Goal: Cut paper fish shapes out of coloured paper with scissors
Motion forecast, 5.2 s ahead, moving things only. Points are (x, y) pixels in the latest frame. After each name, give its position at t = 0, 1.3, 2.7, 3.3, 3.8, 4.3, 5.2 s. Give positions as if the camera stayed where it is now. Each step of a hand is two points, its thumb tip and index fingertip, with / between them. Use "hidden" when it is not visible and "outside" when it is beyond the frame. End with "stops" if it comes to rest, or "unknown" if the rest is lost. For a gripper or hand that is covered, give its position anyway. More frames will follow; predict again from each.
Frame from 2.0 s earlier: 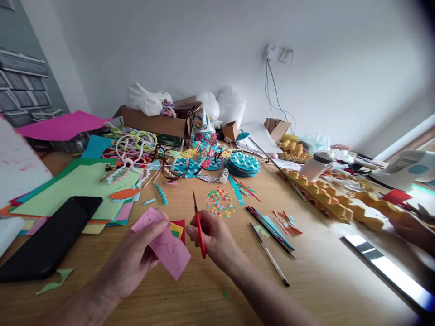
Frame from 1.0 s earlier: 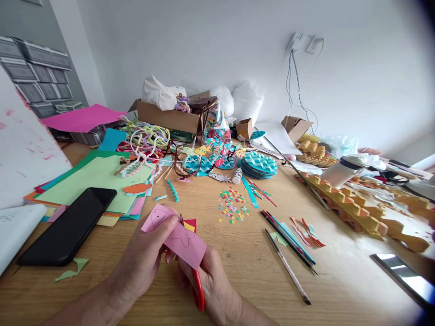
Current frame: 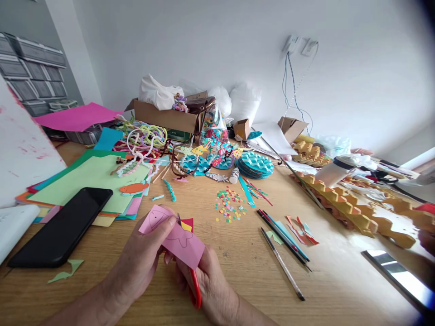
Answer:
pink paper with fish outline: (173, 237) (171, 238) (165, 236) stops
red-handled scissors: (193, 274) (198, 266) (193, 256) stops
right hand: (176, 249)/(160, 265) (176, 252)/(173, 272) (176, 252)/(191, 270) stops

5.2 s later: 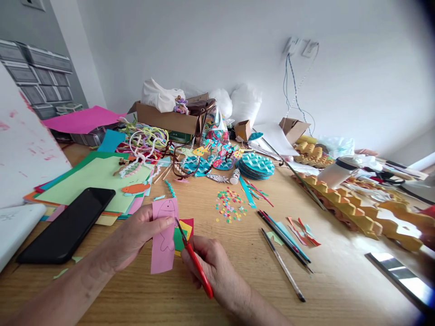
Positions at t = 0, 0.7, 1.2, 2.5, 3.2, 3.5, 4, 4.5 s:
pink paper with fish outline: (164, 235) (162, 235) (162, 234) (180, 237) (177, 241) (177, 241) (178, 240) (179, 244)
red-handled scissors: (193, 256) (193, 257) (193, 257) (202, 251) (197, 253) stops
left hand: (178, 220)/(174, 225) (178, 219)/(171, 227) (178, 217)/(172, 225) (190, 213)/(187, 222) (186, 217)/(178, 225) stops
right hand: (178, 251)/(189, 269) (179, 252)/(193, 269) (178, 251)/(194, 269) (185, 240)/(191, 262) (185, 241)/(191, 266) stops

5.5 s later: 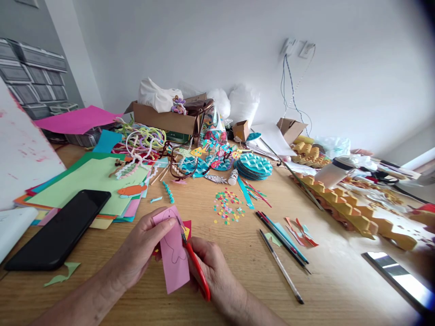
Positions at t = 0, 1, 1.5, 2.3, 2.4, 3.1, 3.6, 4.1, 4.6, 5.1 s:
pink paper with fish outline: (173, 249) (174, 250) (171, 252) (172, 256) (172, 256) (172, 257) (171, 257) (171, 257) (169, 257) (168, 260)
right hand: (177, 249)/(186, 271) (177, 259)/(169, 267) (177, 246)/(181, 271) (179, 247)/(177, 270) (178, 247)/(178, 270) (175, 253)/(185, 272) (177, 253)/(186, 272) (176, 253)/(186, 274) (175, 252)/(189, 271) (173, 251)/(182, 272)

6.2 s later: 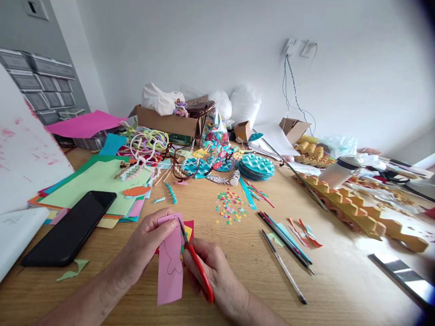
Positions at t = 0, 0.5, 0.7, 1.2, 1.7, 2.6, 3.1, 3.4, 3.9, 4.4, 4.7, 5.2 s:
pink paper with fish outline: (170, 258) (171, 259) (169, 259) (170, 262) (167, 262) (162, 265) (155, 265) (151, 265) (157, 266) (154, 265) (147, 266) (135, 268)
red-handled scissors: (195, 259) (194, 259) (195, 259) (196, 259) (196, 259) (196, 261) (196, 262) (196, 263) (196, 261) (195, 261) (194, 264) (192, 267)
left hand: (181, 219)/(175, 233) (181, 220)/(181, 231) (182, 222)/(176, 235) (184, 224)/(177, 237) (182, 224)/(170, 238) (183, 226)/(166, 237) (181, 227)/(164, 236) (180, 230)/(164, 239) (180, 228)/(168, 239) (181, 230)/(168, 239) (179, 231)/(163, 240) (174, 237)/(159, 244)
right hand: (180, 248)/(187, 272) (180, 248)/(186, 272) (180, 248)/(188, 271) (180, 248)/(190, 272) (180, 250)/(188, 273) (180, 250)/(190, 271) (179, 253)/(192, 272) (177, 255)/(193, 272) (178, 252)/(191, 272) (180, 256)/(194, 273) (176, 256)/(193, 274) (179, 261)/(195, 276)

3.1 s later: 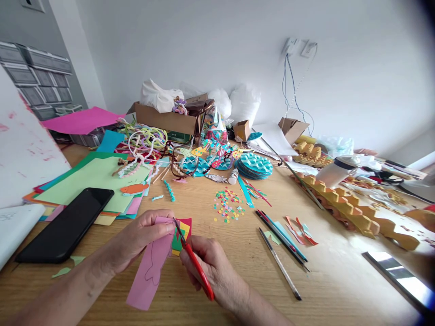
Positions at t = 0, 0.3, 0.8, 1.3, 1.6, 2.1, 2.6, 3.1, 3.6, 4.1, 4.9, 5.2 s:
pink paper with fish outline: (152, 262) (148, 261) (154, 262) (151, 261) (144, 262) (131, 264) (128, 261) (136, 242) (149, 249) (176, 202) (155, 197) (149, 202)
red-handled scissors: (193, 259) (193, 259) (193, 258) (192, 258) (192, 260) (190, 264) (191, 264) (235, 231) (195, 218) (219, 198) (205, 243) (196, 250)
left hand: (179, 224)/(162, 233) (178, 227)/(162, 236) (177, 225)/(165, 236) (178, 227)/(165, 236) (177, 228)/(161, 237) (171, 234)/(157, 241) (170, 237)/(157, 242) (178, 231)/(160, 234) (186, 248)/(186, 244) (162, 197)/(157, 206) (185, 204)/(186, 212) (179, 204)/(181, 211)
right hand: (177, 250)/(190, 269) (175, 252)/(190, 268) (175, 249)/(189, 269) (177, 252)/(192, 269) (173, 253)/(190, 270) (176, 258)/(192, 272) (175, 263)/(194, 271) (214, 246)/(226, 243) (185, 235)/(188, 224) (199, 209)/(208, 204) (191, 230)/(196, 250) (181, 242)/(188, 260)

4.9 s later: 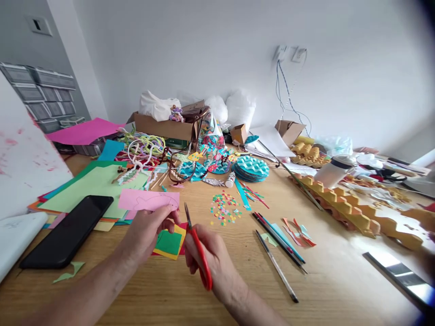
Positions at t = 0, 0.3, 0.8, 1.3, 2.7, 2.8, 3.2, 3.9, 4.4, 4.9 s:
pink paper with fish outline: (150, 201) (144, 206) (147, 219) stops
red-handled scissors: (197, 244) (189, 252) (189, 252) (190, 250) (189, 251) stops
right hand: (183, 232)/(188, 251) (174, 244)/(182, 262) (177, 240)/(182, 258) (178, 237)/(184, 256) (179, 237)/(183, 255) (179, 237)/(183, 256) (178, 237)/(184, 255) (175, 241)/(184, 259) stops

